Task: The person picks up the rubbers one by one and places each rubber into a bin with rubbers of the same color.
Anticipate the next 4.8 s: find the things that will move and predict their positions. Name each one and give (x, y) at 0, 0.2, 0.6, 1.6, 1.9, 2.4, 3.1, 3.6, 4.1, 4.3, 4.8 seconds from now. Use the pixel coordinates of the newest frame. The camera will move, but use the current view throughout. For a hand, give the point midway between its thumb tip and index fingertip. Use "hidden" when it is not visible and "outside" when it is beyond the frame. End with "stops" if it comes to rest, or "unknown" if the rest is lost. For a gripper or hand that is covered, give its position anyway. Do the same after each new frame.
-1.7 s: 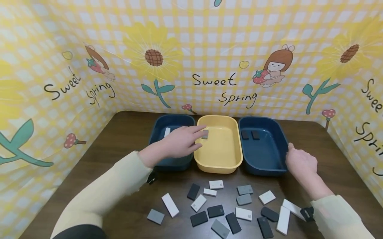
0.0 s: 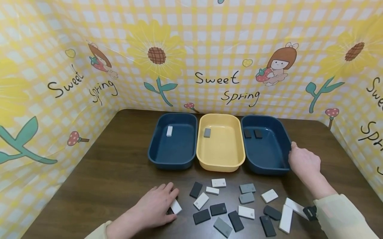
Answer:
long white rubber: (175, 206) (175, 205) (173, 204) (171, 178) (170, 162) (173, 138) (181, 134) (181, 134) (180, 133) stops
left hand: (171, 206) (172, 205) (170, 204) (168, 178) (167, 164) (170, 139) (177, 134) (176, 133) (176, 132) (176, 131) (176, 127)
right hand: (284, 147) (284, 147) (284, 147) (235, 150) (207, 161) (187, 166) stops

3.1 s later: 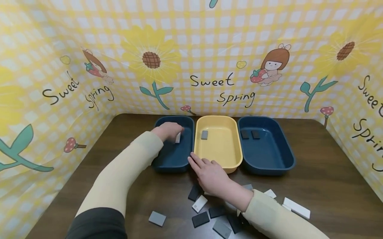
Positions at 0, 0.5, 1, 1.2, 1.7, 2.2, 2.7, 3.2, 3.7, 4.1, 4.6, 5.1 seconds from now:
gray rubber: (157, 218) (157, 218) (157, 218) (157, 218) (157, 218) (157, 218) (157, 218) (157, 218) (161, 218) (159, 213) (159, 199) (159, 176)
left hand: (174, 137) (173, 136) (173, 135) (173, 134) (173, 130) (151, 145) (146, 180) (160, 209) (158, 212) (156, 209) (155, 197) (157, 175)

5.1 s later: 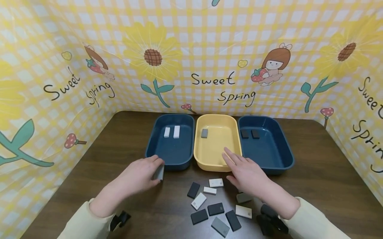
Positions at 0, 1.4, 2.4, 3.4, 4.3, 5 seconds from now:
gray rubber: (159, 173) (216, 133) hidden hidden hidden (215, 132)
left hand: (157, 172) (208, 134) (212, 132) unknown
right hand: (218, 166) (231, 168) stops

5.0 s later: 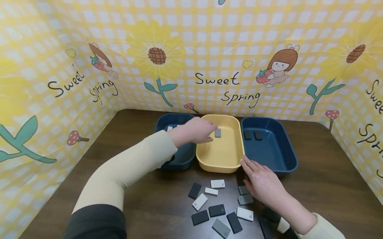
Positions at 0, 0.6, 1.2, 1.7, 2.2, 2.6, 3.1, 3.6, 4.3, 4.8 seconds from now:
black rubber: (194, 191) (194, 191) (194, 191) (194, 190) (194, 191) (193, 189) (197, 181) (214, 162) (253, 141) (267, 149)
left hand: (206, 136) (183, 146) (188, 184) (189, 190) (189, 189) (187, 187) (192, 180) (208, 161) (246, 142) (258, 148)

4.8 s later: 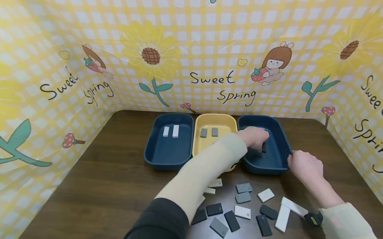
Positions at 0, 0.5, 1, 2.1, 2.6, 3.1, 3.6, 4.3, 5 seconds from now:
black rubber: (263, 147) hidden hidden hidden (262, 135) stops
left hand: (255, 147) (257, 145) (262, 144) (261, 140) (256, 141) (260, 155) (264, 153) (262, 151) (260, 138)

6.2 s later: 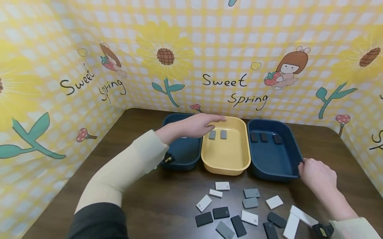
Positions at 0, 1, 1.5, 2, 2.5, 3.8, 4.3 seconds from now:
short white rubber: (204, 203) (204, 203) (204, 204) (205, 204) (203, 205) (185, 136) (190, 127)
left hand: (215, 125) (195, 201) (196, 203) (197, 203) (198, 202) (181, 137) (186, 127)
right hand: (295, 164) (294, 164) (294, 165) (294, 165) (294, 164) (208, 158) (193, 164)

